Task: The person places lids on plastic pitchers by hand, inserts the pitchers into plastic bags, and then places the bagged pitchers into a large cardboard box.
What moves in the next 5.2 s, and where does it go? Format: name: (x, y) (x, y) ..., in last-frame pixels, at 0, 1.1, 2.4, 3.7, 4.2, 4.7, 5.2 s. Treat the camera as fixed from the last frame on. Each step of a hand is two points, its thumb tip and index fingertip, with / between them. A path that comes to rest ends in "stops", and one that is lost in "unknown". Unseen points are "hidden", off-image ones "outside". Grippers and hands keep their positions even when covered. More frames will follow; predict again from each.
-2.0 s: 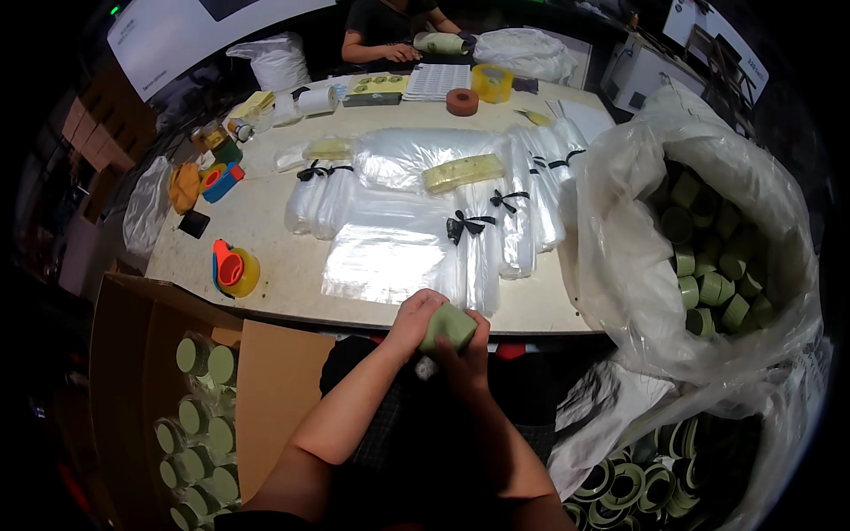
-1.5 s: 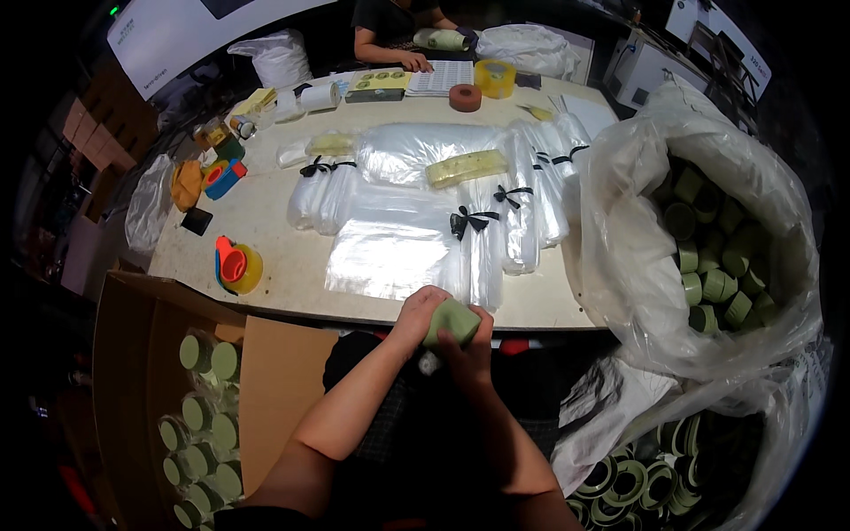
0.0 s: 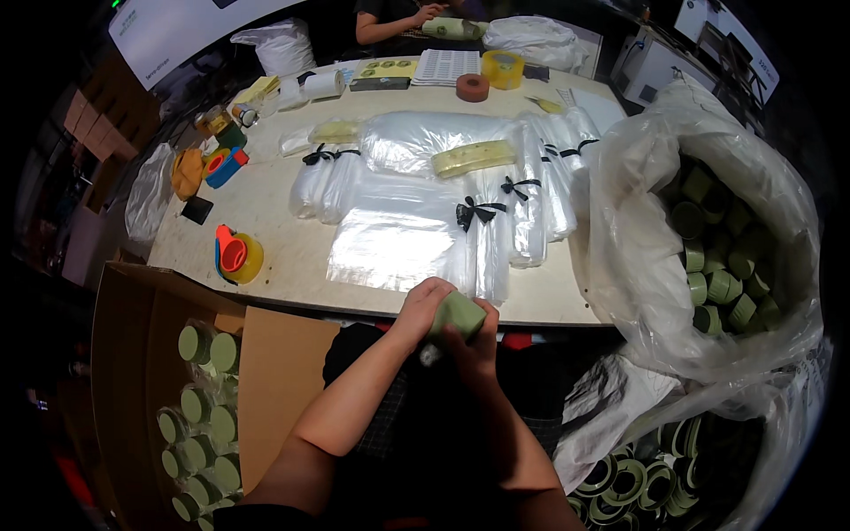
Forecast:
green cup-shaped cap: (457, 317) (456, 319) (446, 326) (532, 405) (476, 454) (417, 494) (401, 495)
light green plastic pitcher: (452, 28) (452, 28) (452, 28) (459, 428) (538, 505) (524, 475) (486, 503)
green ring lid with black center: hidden hidden hidden hidden hidden (677, 427) (526, 449)
left hand: (444, 283)/(453, 292) (444, 284)/(453, 294) (403, 154)/(375, 129) (317, 413)/(343, 382) (464, 424)/(470, 414) (432, 454)/(437, 423) (430, 457)/(445, 441)
right hand: (443, 328)/(475, 302) (445, 329)/(477, 302) (443, 330)/(463, 309) (557, 381)/(534, 350) (589, 439)/(610, 426) (662, 433)/(680, 424) (517, 494)/(531, 446)

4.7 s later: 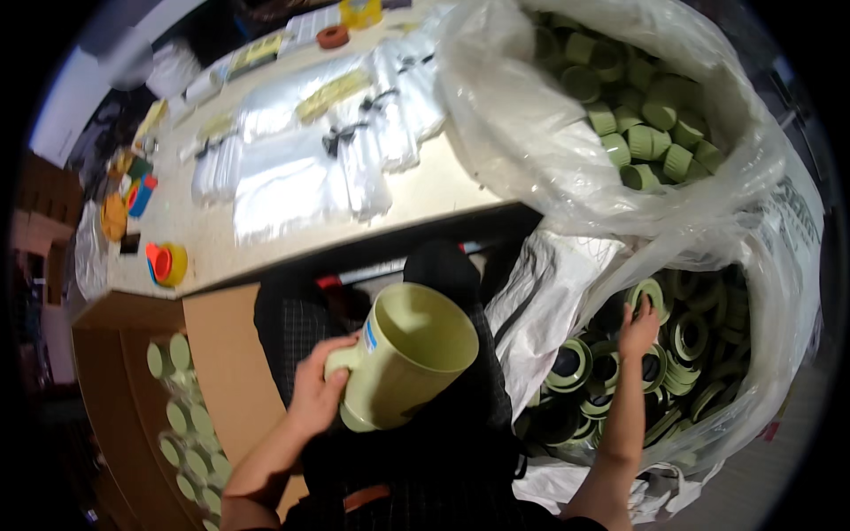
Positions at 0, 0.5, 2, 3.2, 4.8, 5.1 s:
light green plastic pitcher: (405, 356) (367, 389) (393, 373) (378, 346) (218, 476) (170, 414)
green ring lid with black center: (645, 299) (419, 333) (452, 351) (423, 305) (214, 483) (160, 414)
clear plastic bag: hidden hidden hidden (404, 244) (221, 476) (173, 413)
left hand: (353, 370)/(354, 341) (352, 374)/(365, 356) (360, 405)/(351, 373) (343, 242)/(351, 240) (182, 452)/(179, 451) (170, 412)/(157, 414)
right hand: (631, 308)/(649, 295) (441, 392)/(433, 333) (433, 284)/(420, 307) (484, 218)/(490, 221) (372, 302)/(364, 275) (581, 151)/(600, 141)

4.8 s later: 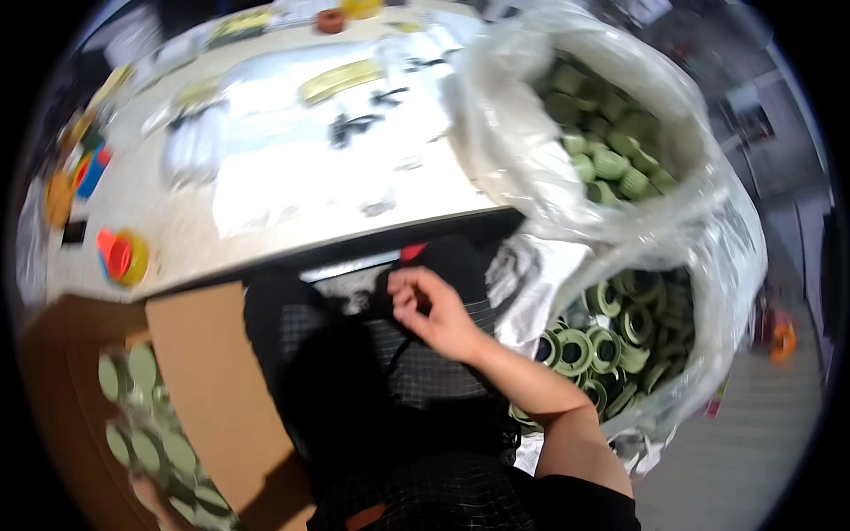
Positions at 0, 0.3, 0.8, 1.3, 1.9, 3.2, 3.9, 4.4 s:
light green plastic pitcher: (183, 496) (129, 428) hidden hidden hidden hidden hidden hidden
green ring lid with black center: (178, 503) (115, 427) hidden hidden hidden hidden hidden hidden
clear plastic bag: (183, 494) (127, 425) hidden hidden hidden hidden hidden hidden
green cup-shaped cap: hidden (621, 217) (625, 204) (447, 210) (367, 241) (366, 248) stops
left hand: (138, 468)/(134, 466) (125, 424)/(110, 426) (309, 366)/(306, 344) (337, 285)/(331, 271) (336, 238)/(351, 235) (353, 242)/(361, 237) stops
right hand: (404, 310)/(398, 281) (580, 189)/(595, 182) (597, 189)/(619, 190) (441, 214)/(463, 185) (363, 249)/(385, 212) (349, 273)/(377, 222) stops

